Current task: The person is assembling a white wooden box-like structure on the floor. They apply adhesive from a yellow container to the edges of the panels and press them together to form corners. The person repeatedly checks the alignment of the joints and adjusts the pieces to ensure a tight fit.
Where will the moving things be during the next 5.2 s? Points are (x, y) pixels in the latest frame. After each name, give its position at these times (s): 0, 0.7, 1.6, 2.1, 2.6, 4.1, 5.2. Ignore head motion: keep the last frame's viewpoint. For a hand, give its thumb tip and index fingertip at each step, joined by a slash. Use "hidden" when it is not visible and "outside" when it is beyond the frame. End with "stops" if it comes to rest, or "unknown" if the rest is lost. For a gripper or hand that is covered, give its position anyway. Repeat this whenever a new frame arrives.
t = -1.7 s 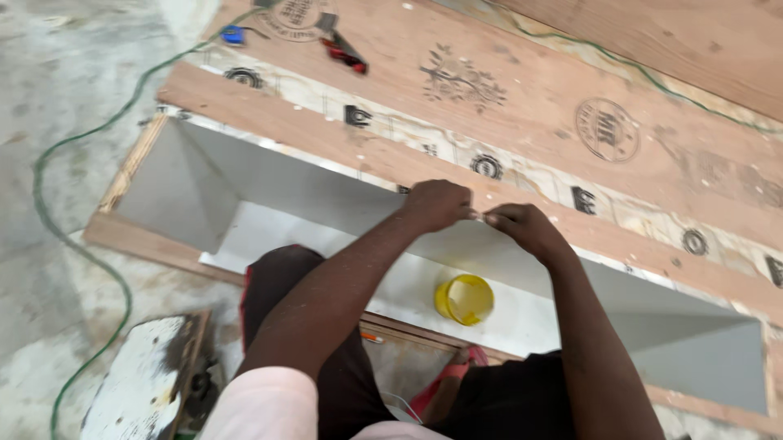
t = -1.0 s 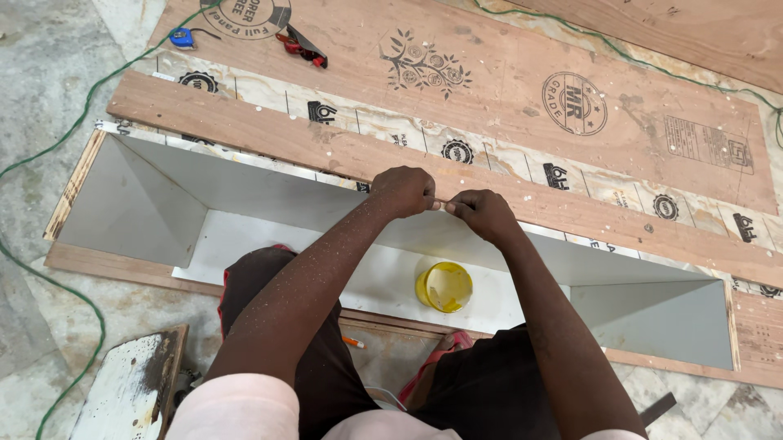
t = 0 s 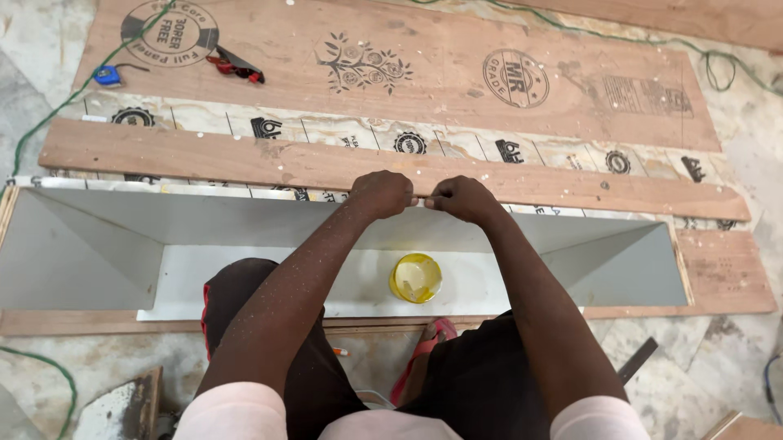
long white wooden box: (361, 244) (363, 234) (331, 223) (331, 223) (350, 211) (331, 202) (339, 205)
left hand: (415, 203)/(404, 202) (318, 180)/(306, 178) (196, 186)/(160, 153) (169, 193)/(121, 155) (101, 153)/(64, 146) (101, 158)/(79, 149) (78, 159)/(83, 161)
right hand: (429, 206)/(436, 203) (458, 185)/(459, 178) (215, 183)/(201, 128) (322, 186)/(313, 135) (374, 182)/(371, 136) (382, 183)/(383, 134) (377, 188)/(377, 134)

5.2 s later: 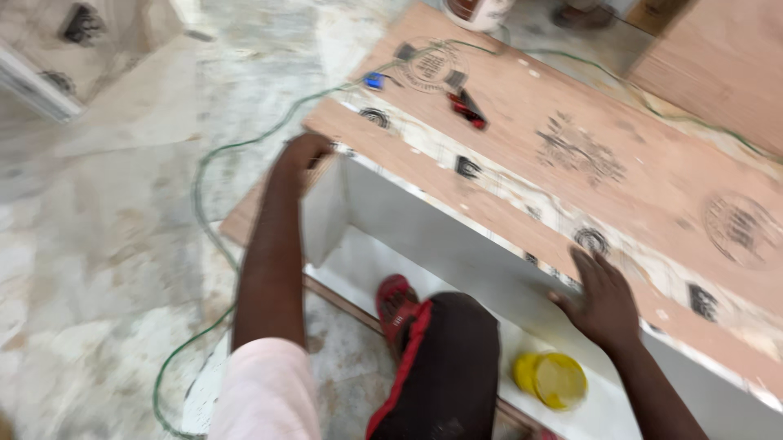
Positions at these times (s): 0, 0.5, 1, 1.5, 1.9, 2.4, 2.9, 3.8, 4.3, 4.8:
long white wooden box: (508, 293) (697, 419) (697, 419) (697, 419) (697, 419) (697, 419) (697, 419) (577, 358) (532, 355) (482, 321)
yellow adhesive container: (551, 379) (551, 379) (551, 379) (551, 379) (551, 379) outside outside outside stops
left hand: (325, 146)/(326, 149) (523, 223)/(523, 215) (616, 353)/(582, 340) (543, 358)/(532, 348) (501, 359)/(488, 349) (585, 420)/(575, 407) (651, 410)/(661, 401) (514, 292)/(516, 274) (557, 307)/(580, 297) (490, 270)/(499, 252)
right hand: (547, 296)/(574, 248) (554, 372)/(593, 329) outside outside outside/(532, 436) outside outside outside unknown

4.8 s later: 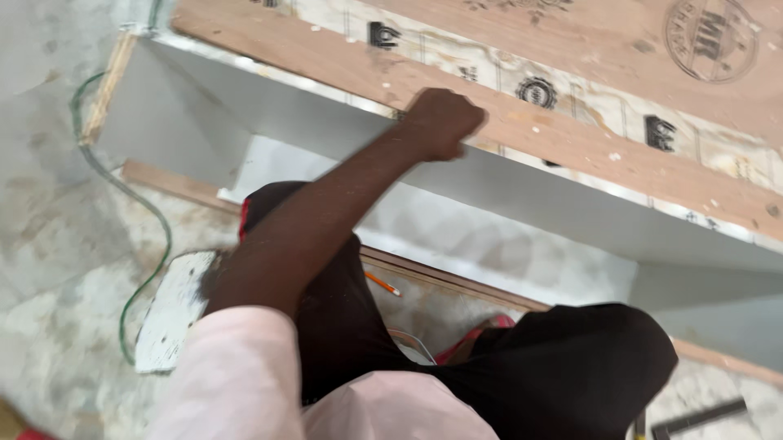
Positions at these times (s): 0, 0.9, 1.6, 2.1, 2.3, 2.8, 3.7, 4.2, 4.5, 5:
long white wooden box: (453, 208) (425, 173) (440, 177) (445, 187) (453, 186) (478, 183) (479, 186) (462, 186) (444, 179) (431, 189)
left hand: (455, 149)/(461, 125) (386, 116)/(395, 52) (658, 240)/(684, 214) (680, 238)/(701, 231) (680, 244)/(701, 237) (675, 242)/(691, 234) (665, 246)/(682, 240) (692, 249)/(715, 236) (683, 245)/(704, 232) (684, 243)/(708, 234)

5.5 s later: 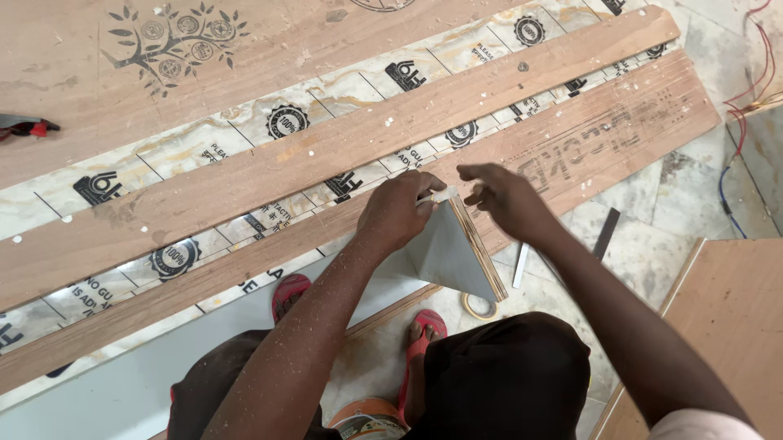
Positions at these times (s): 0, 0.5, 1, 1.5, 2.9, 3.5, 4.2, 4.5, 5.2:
right hand: (479, 196)/(462, 169) (479, 227)/(458, 189) (482, 213)/(463, 184) (475, 221)/(466, 193) (454, 208)/(462, 186) (451, 183)/(458, 174) (471, 191)/(459, 181) stops

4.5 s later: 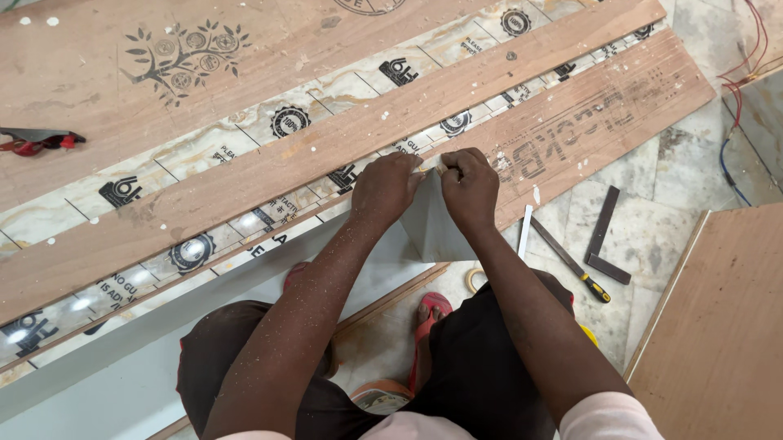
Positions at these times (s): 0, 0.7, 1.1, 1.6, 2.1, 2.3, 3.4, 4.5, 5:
long white wooden box: (196, 306) (202, 303) (204, 301) (151, 328) (96, 372) (97, 362) (55, 403) (74, 375) (182, 274)
left hand: (422, 177)/(416, 165) (420, 178)/(416, 166) (419, 176)/(415, 164) (326, 212)/(315, 189) (189, 265)/(182, 248) (190, 262)/(183, 248) (166, 288)/(128, 247) (26, 321)/(20, 304) (406, 153)/(407, 101)
right hand: (453, 169)/(445, 160) (458, 171)/(444, 160) (455, 169)/(442, 158) (444, 153)/(445, 138) (299, 211)/(292, 197) (291, 209)/(289, 199) (275, 215)/(268, 200) (248, 210)/(261, 205) (411, 187)/(389, 156)

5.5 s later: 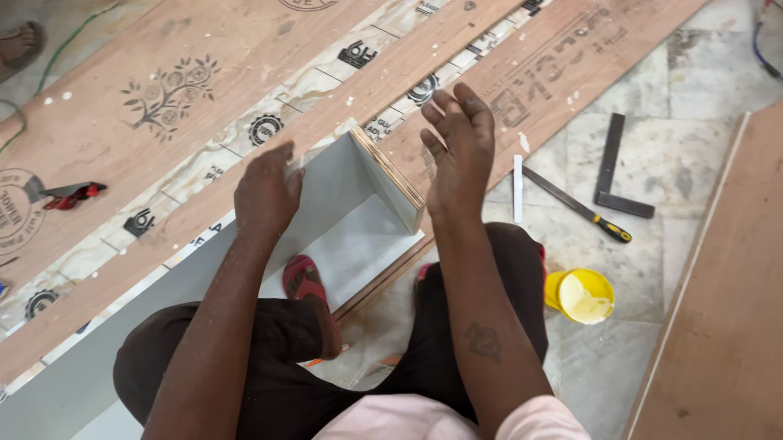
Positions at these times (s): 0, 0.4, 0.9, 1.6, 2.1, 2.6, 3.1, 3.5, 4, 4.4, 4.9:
long white wooden box: (202, 281) (193, 287) (183, 297) (185, 303) (186, 300) (185, 303) (204, 291) (214, 288) (211, 286) (207, 287) (248, 267)
left hand: (306, 173)/(293, 144) (314, 164)/(293, 166) (297, 183)/(291, 174) (295, 189)/(289, 174) (297, 189)/(294, 174) (301, 189)/(292, 177) (339, 164)/(324, 155) (363, 151)/(349, 139) (360, 155)/(352, 143) (352, 156)/(346, 141) (295, 196)/(295, 172)
right hand: (448, 110)/(452, 92) (433, 125)/(421, 113) (430, 134)/(426, 121) (313, 170)/(311, 164) (315, 170)/(314, 167) (326, 134)/(315, 115) (364, 107)/(358, 86) (410, 90)/(402, 75) (390, 103)/(382, 91) (380, 110)/(375, 100) (377, 123)/(381, 104)

